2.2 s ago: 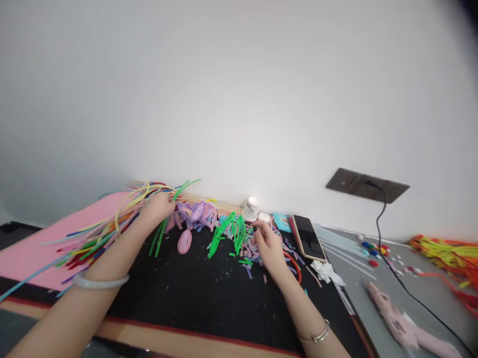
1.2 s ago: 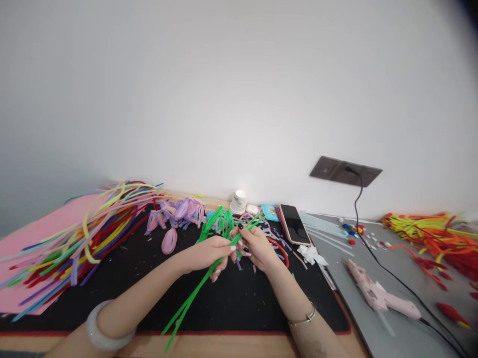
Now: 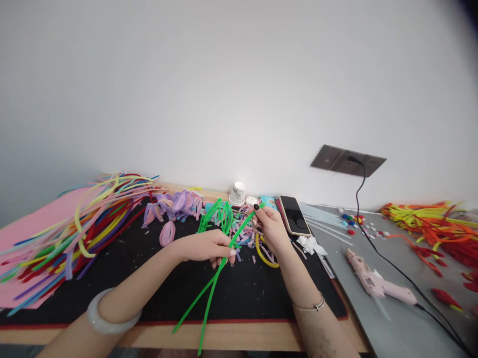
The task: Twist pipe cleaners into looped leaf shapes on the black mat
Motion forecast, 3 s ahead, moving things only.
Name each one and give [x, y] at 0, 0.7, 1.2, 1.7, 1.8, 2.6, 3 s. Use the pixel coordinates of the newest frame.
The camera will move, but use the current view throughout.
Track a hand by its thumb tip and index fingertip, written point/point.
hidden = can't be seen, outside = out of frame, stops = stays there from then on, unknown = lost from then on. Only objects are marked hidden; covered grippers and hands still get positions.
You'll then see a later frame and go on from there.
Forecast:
bunch of green pipe cleaners: [223, 262] [221, 219] [222, 228] [223, 240] [224, 240] [226, 265] [229, 266]
left hand: [239, 253]/[232, 266] [219, 212]/[214, 215] [217, 225]/[212, 226] [212, 233]/[202, 243] [211, 231]/[201, 241] [211, 251]/[197, 257] [211, 252]/[199, 256]
right hand: [256, 207]/[252, 214] [250, 222]/[247, 220] [250, 238]/[248, 232] [250, 245]/[249, 240] [249, 244]/[249, 241] [221, 253]/[216, 268] [220, 250]/[211, 270]

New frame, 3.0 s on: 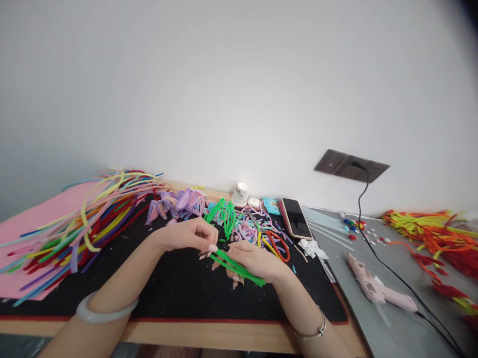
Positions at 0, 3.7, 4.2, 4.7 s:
single green pipe cleaner: hidden [65, 244] [151, 214] [263, 174]

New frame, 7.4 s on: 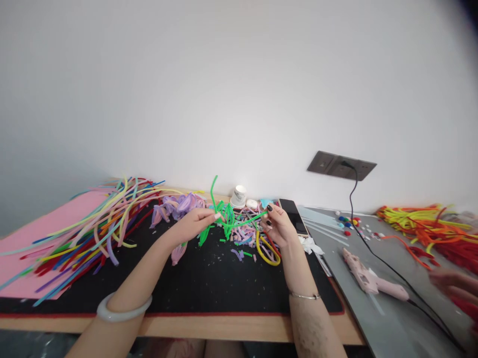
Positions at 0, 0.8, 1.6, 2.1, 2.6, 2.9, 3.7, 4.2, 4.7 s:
bunch of green pipe cleaners: [218, 219] [230, 238] [234, 239] [230, 222] [229, 219] [228, 216] [224, 212] [227, 212] [228, 219]
left hand: [219, 216]/[208, 226] [224, 235]/[211, 241] [229, 237]/[219, 244] [227, 228]/[217, 236] [226, 226]/[223, 231] [224, 220]/[218, 229] [219, 214]/[223, 203] [220, 216]/[225, 208] [219, 219]/[216, 228]
right hand: [269, 209]/[270, 212] [241, 223]/[240, 222] [246, 213]/[247, 219] [259, 207]/[259, 211] [260, 207]/[260, 209] [258, 207]/[258, 211] [255, 210]/[253, 211] [258, 210]/[258, 211] [263, 212]/[264, 212]

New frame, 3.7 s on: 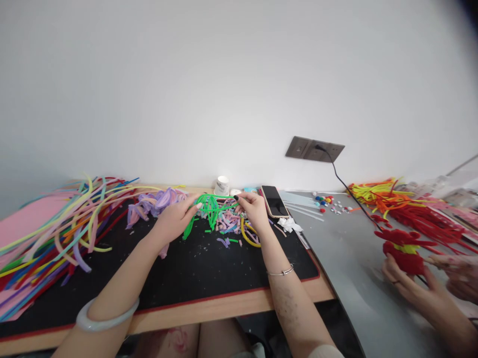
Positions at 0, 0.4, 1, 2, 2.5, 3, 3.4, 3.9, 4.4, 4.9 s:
bunch of green pipe cleaners: [205, 203] [208, 203] [210, 210] [217, 211] [217, 213] [215, 209] [214, 208] [208, 204] [209, 206] [204, 203]
left hand: [200, 205]/[203, 194] [201, 207]/[206, 199] [201, 211]/[198, 220] [211, 214]/[206, 225] [210, 217]/[206, 228] [209, 215]/[209, 221] [207, 212]/[206, 220] [200, 209]/[199, 217] [202, 209]/[201, 215] [196, 205]/[195, 208]
right hand: [236, 197]/[235, 199] [238, 197]/[239, 199] [244, 198]/[245, 199] [218, 209]/[221, 220] [216, 214]/[219, 217] [220, 207]/[221, 209] [223, 206]/[226, 204] [223, 204]/[224, 203] [214, 217]/[214, 209] [218, 212]/[218, 205]

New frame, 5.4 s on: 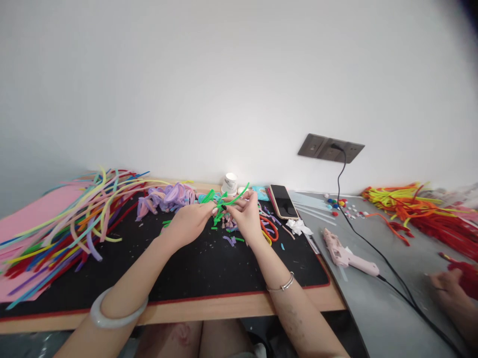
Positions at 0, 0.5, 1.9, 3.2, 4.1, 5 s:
bunch of green pipe cleaners: [220, 206] [220, 203] [222, 204] [215, 199] [218, 219] [225, 212]
left hand: [213, 211]/[212, 217] [211, 208]/[213, 212] [213, 209]/[216, 202] [208, 200]/[211, 201] [221, 220]/[214, 228] [222, 222]/[221, 231]
right hand: [227, 206]/[243, 200] [227, 205]/[235, 201] [230, 203]/[232, 211] [254, 194]/[264, 188] [218, 218]/[220, 225] [225, 211]/[230, 222]

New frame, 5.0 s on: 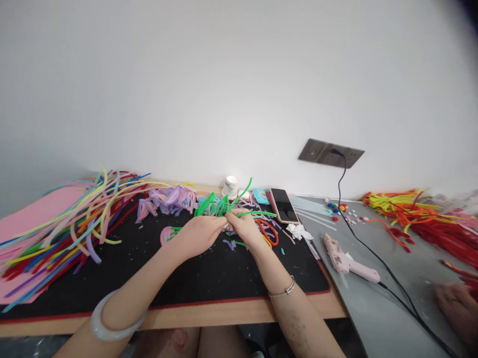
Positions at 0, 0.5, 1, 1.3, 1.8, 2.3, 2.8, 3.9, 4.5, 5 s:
bunch of green pipe cleaners: [226, 216] [226, 213] [226, 212] [225, 214] [224, 210] [221, 211] [219, 220] [219, 225] [218, 217] [218, 222]
left hand: [222, 225]/[221, 234] [225, 219]/[226, 223] [227, 216]/[227, 219] [230, 224]/[226, 231] [225, 211]/[223, 222] [225, 209]/[223, 217] [222, 210]/[219, 213] [218, 215]/[211, 226] [217, 211]/[208, 227] [220, 218]/[213, 224]
right hand: [225, 214]/[231, 225] [227, 209]/[235, 223] [229, 207]/[236, 220] [227, 213]/[234, 225] [230, 207]/[229, 221] [235, 203]/[237, 218] [219, 217]/[225, 218] [224, 225]/[221, 229] [219, 224]/[224, 231] [220, 226]/[223, 237]

